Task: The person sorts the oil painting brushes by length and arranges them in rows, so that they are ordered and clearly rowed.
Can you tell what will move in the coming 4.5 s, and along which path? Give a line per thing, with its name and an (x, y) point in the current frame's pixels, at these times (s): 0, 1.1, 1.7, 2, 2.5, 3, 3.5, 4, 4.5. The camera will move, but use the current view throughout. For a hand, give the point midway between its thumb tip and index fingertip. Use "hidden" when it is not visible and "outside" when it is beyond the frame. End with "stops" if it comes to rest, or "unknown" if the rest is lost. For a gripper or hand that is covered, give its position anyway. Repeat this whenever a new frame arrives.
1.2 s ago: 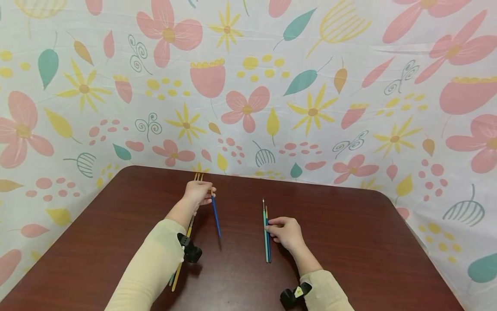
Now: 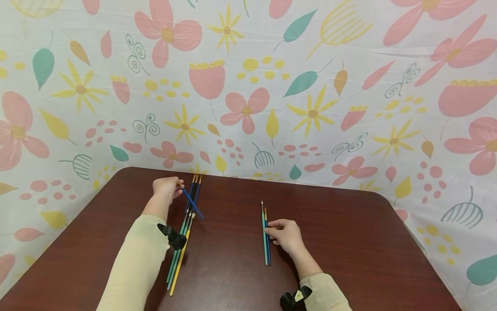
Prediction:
short blue paintbrush: (191, 201) (181, 197) (189, 193) stops
left hand: (186, 179) (188, 171) (188, 170) (189, 176) (191, 182) (206, 186) (227, 196) (248, 202) (265, 209)

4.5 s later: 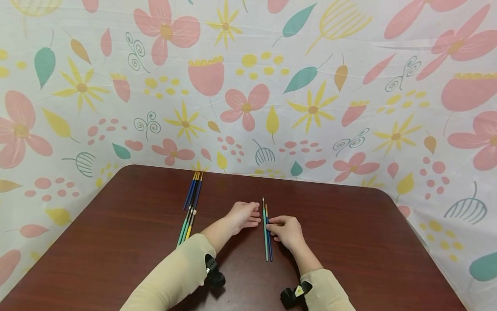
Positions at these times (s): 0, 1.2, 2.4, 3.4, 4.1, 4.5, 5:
long green paintbrush: (265, 229) (264, 227) (262, 227) (249, 225) (226, 223) (213, 221) (196, 221)
left hand: (266, 206) (274, 210) (274, 213) (259, 207) (237, 206) (223, 204) (207, 204)

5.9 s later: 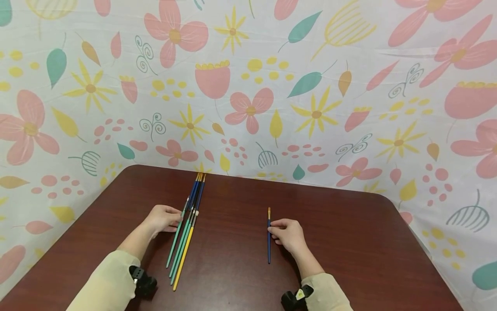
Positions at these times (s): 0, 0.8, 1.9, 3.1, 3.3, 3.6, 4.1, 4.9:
short blue paintbrush: (269, 235) (269, 235) (269, 228) (261, 215) (257, 210) (253, 206) (242, 202) (226, 195)
right hand: (277, 227) (277, 227) (275, 225) (269, 215) (266, 210) (261, 203) (250, 192) (236, 186)

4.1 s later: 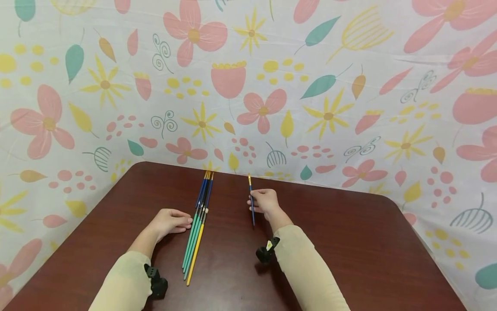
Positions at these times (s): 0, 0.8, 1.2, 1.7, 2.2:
short blue paintbrush: (252, 200) (236, 194) (227, 193) (219, 192) (212, 192)
right hand: (259, 191) (245, 185) (238, 185) (230, 184) unknown

